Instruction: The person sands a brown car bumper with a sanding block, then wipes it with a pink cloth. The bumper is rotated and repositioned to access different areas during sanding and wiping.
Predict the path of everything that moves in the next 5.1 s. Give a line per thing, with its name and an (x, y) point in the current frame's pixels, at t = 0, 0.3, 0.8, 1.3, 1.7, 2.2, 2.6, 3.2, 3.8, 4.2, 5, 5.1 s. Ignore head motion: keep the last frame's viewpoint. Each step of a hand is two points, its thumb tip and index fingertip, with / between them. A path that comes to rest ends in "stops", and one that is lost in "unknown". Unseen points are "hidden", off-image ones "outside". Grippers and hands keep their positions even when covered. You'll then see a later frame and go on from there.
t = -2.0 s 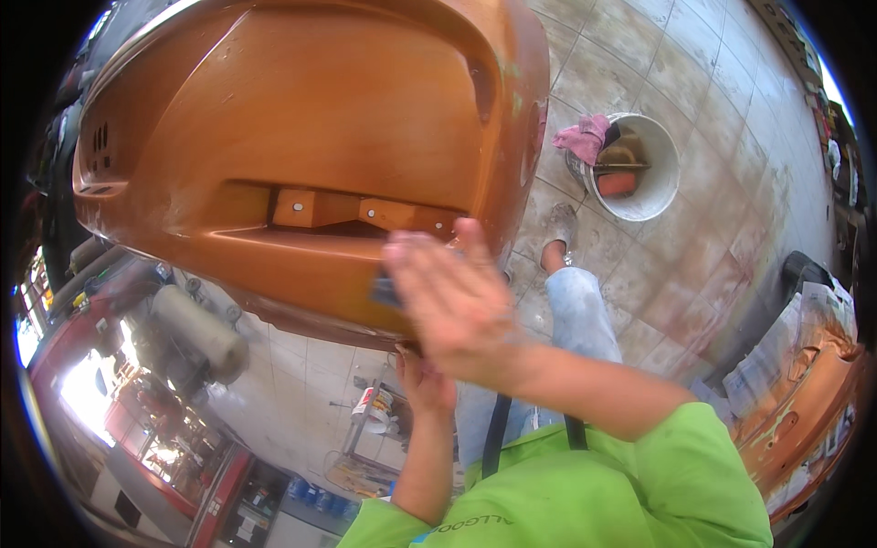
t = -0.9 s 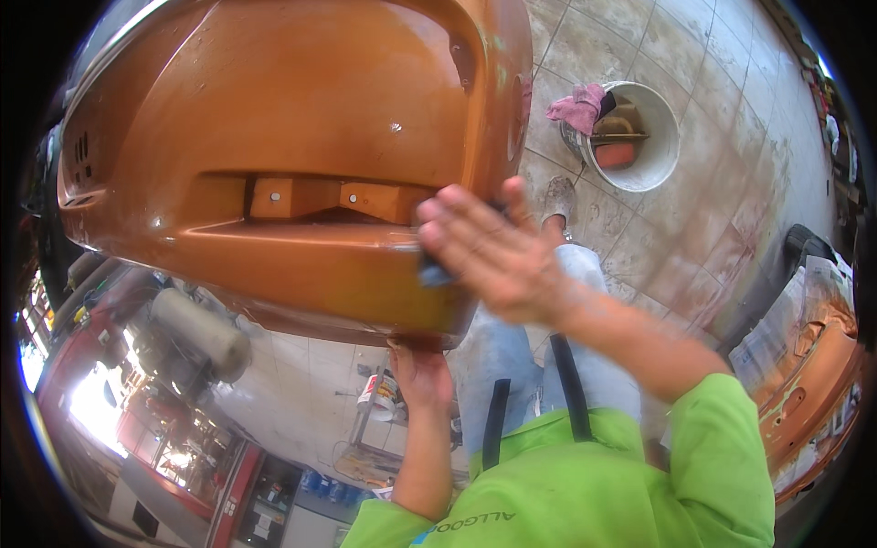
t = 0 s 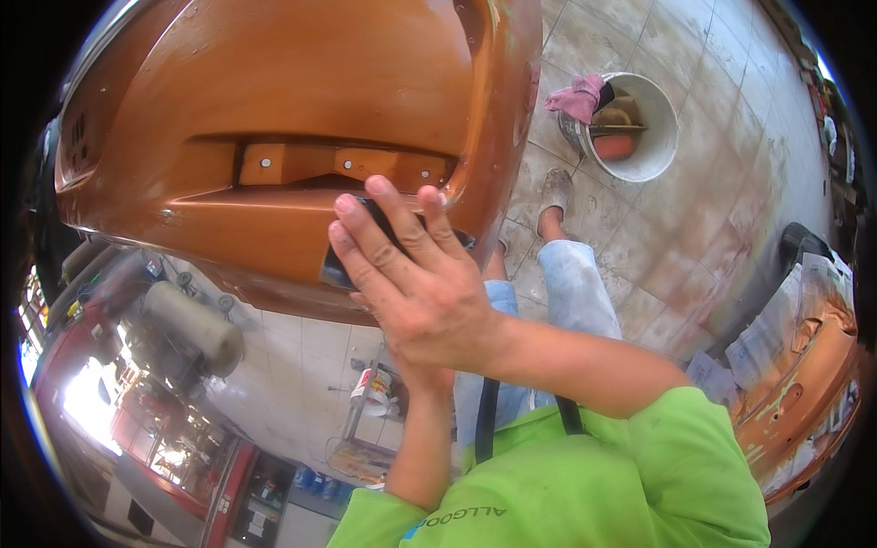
black sanding block: (377, 247) (488, 227) (413, 239) (444, 238) (410, 240) (419, 248) (394, 248) (365, 236) (184, 210) (182, 242) (204, 248) (163, 221)
left hand: (397, 314)/(397, 284) (388, 318)/(396, 289) (390, 314)/(397, 285) (393, 320)/(398, 287) (392, 323)/(399, 292) (396, 318)/(398, 291) (421, 311)/(407, 291) (403, 315)/(406, 292) (446, 284)/(444, 264) (432, 293)/(430, 269) (417, 297)/(418, 267) (416, 302)/(415, 270)
right hand: (378, 283)/(342, 230) (480, 254)/(471, 201) (418, 270)/(396, 202) (447, 266)/(422, 217) (434, 264)/(397, 210) (434, 269)/(408, 217) (426, 272)/(376, 225) (383, 265)/(360, 198) (225, 271)/(186, 221) (221, 281)/(181, 237) (240, 276)/(199, 241) (209, 249)/(167, 219)

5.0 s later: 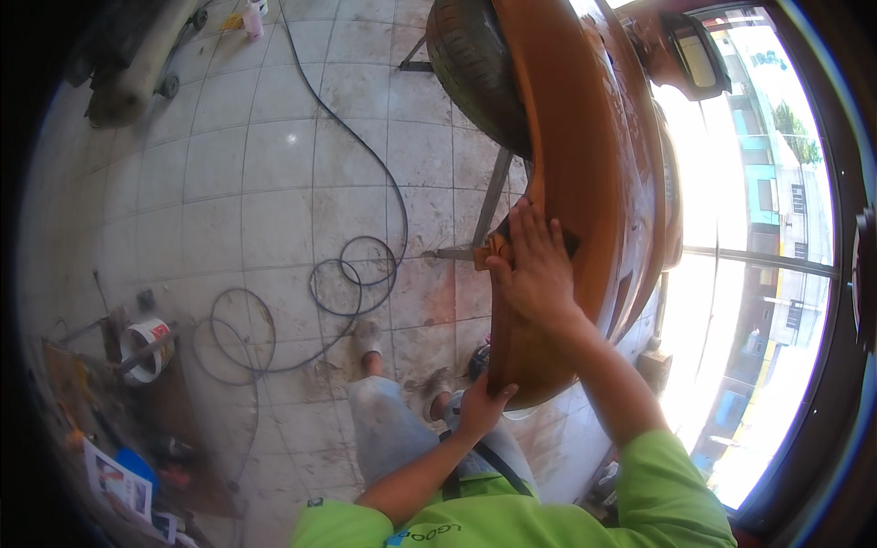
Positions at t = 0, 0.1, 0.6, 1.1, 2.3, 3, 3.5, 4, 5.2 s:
black sanding block: (539, 236) (574, 208) (589, 41) (549, 308) (626, 176) (646, 256) (652, 234) (647, 246) hidden
left hand: (516, 385)/(501, 369) (519, 387)/(505, 370) (518, 390)/(503, 373) (479, 379)/(493, 371) (462, 362)/(471, 356) (462, 366)/(460, 359) (456, 359)/(435, 341) (466, 361)/(436, 338) (464, 399)/(459, 404)
right hand: (492, 256)/(518, 209) (523, 229)/(550, 184) (562, 63)/(562, 35) (510, 348)/(525, 301) (587, 206)/(606, 163) (624, 252)/(643, 233) (636, 252)/(646, 222) (643, 245)/(652, 229) (470, 377)/(474, 375)

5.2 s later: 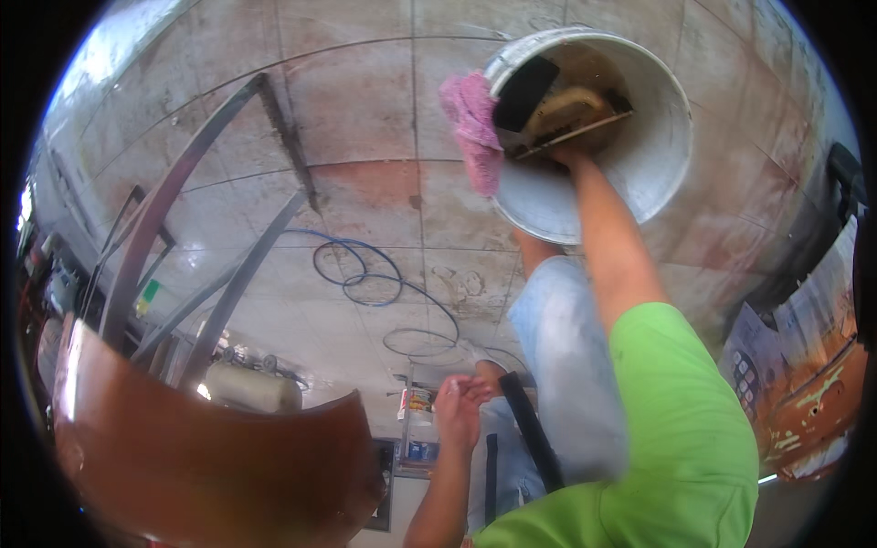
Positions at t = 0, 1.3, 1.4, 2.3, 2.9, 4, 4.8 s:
black sanding block: hidden (216, 532) (219, 527) (101, 423) hidden hidden (115, 406)
left hand: (450, 384)/(465, 378) (136, 481)/(121, 469) (134, 483)/(113, 462) (126, 409)/(129, 402) (133, 397)/(130, 392) (126, 387)/(122, 376) (124, 393)/(120, 386)
right hand: (547, 136)/(552, 116) (228, 534)/(199, 526) (231, 527)/(206, 520) (116, 431)/(96, 420) (132, 440)/(109, 437) (131, 408)/(121, 397) (129, 407)/(119, 399)

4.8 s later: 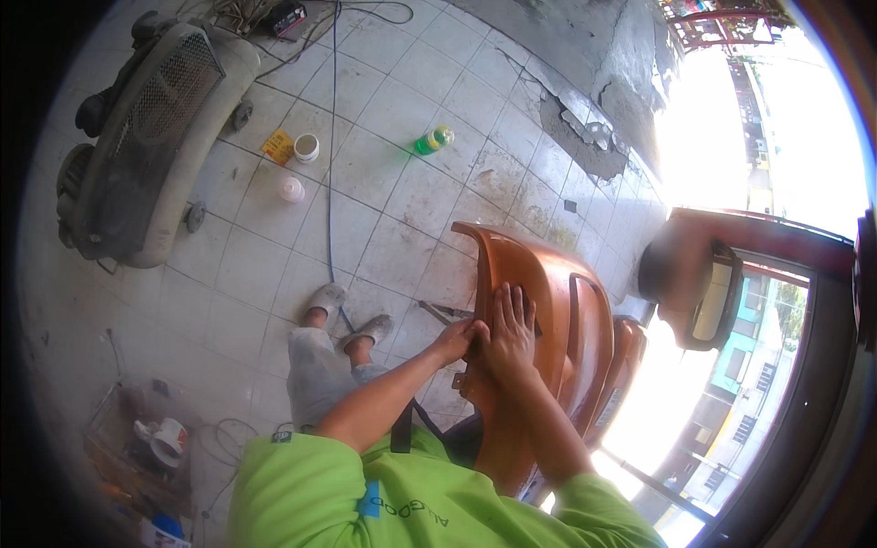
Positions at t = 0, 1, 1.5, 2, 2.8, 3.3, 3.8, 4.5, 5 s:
black sanding block: (517, 315) (530, 373) (540, 332) (525, 255) (533, 375) (472, 541) (487, 518) (465, 523) (429, 526)
left hand: (483, 322)/(489, 330) (492, 320)/(496, 325) (479, 317)/(483, 325) (477, 325)/(476, 327) (461, 298)/(460, 305) (471, 275)/(462, 272) (538, 487)/(546, 482) (502, 509)/(512, 503) (484, 516)/(494, 510)
right hand: (477, 324)/(503, 289) (497, 365)/(531, 341) (504, 327)/(544, 313) (496, 237)/(526, 231) (530, 337)/(553, 351) (475, 532)/(481, 536) (489, 515)/(502, 513) (490, 519)/(466, 525) (446, 538)/(423, 527)

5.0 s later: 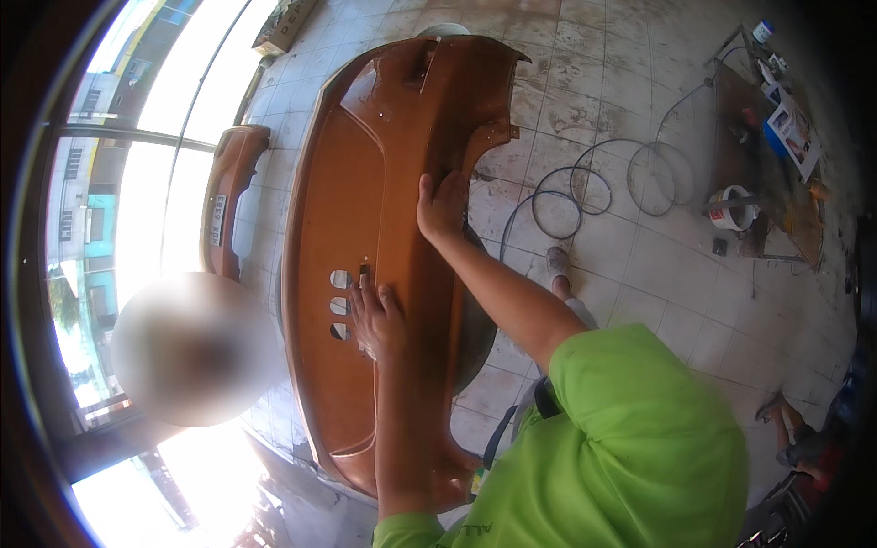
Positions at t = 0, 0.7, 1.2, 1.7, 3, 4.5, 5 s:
black sanding block: (451, 193) (420, 291) (387, 414) (405, 397) (397, 169) (341, 237) (300, 298)
left hand: (382, 286)/(362, 275) (361, 294)/(345, 284) (395, 461)/(371, 453) (481, 515)/(489, 502) (449, 490)/(458, 482) (382, 409)/(356, 412) (377, 408)/(353, 413)
right hand: (422, 176)/(457, 171) (387, 306)/(420, 270) (395, 437)/(379, 404) (444, 396)/(408, 408) (383, 198)/(381, 160) (320, 263)/(316, 227) (337, 314)/(310, 311)

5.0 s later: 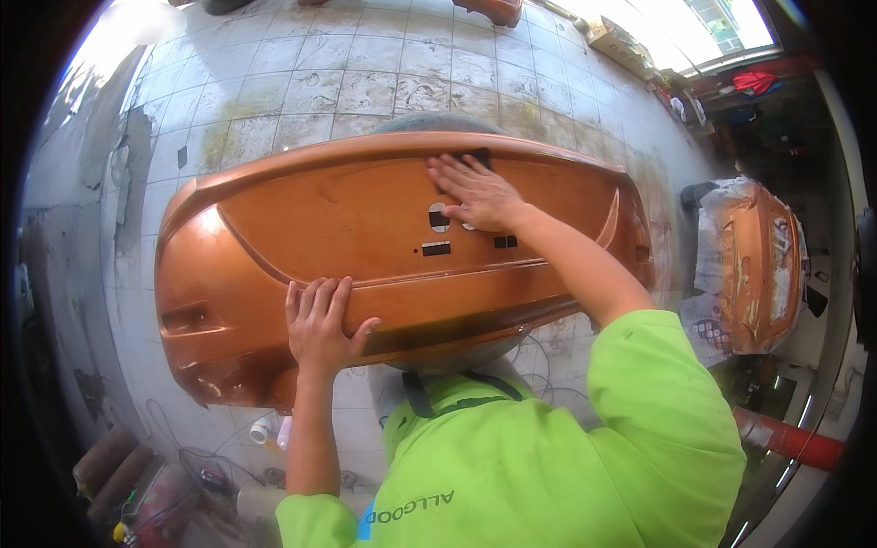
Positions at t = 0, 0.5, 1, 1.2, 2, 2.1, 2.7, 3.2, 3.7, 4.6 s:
black sanding block: (466, 166) (371, 146) (613, 182) (588, 181) (593, 162) (614, 171) (621, 179) (615, 181) (642, 225) (652, 239)
left hand: (376, 317)/(346, 280) (384, 297)/(351, 277) (410, 279)/(389, 278) (424, 261)/(412, 256) (573, 203)/(591, 173) (592, 205)/(609, 181) (607, 204)/(612, 184) (604, 203)/(607, 184) (632, 258)/(630, 235) (641, 260)/(639, 248)
right hand: (446, 212)/(436, 169) (357, 216)/(337, 171) (595, 204)/(589, 180) (553, 204)/(556, 175) (645, 285)/(640, 290) (645, 277)/(644, 279) (635, 237)/(619, 242) (622, 239)/(622, 237) (649, 243)/(636, 241) (625, 263)/(608, 271)

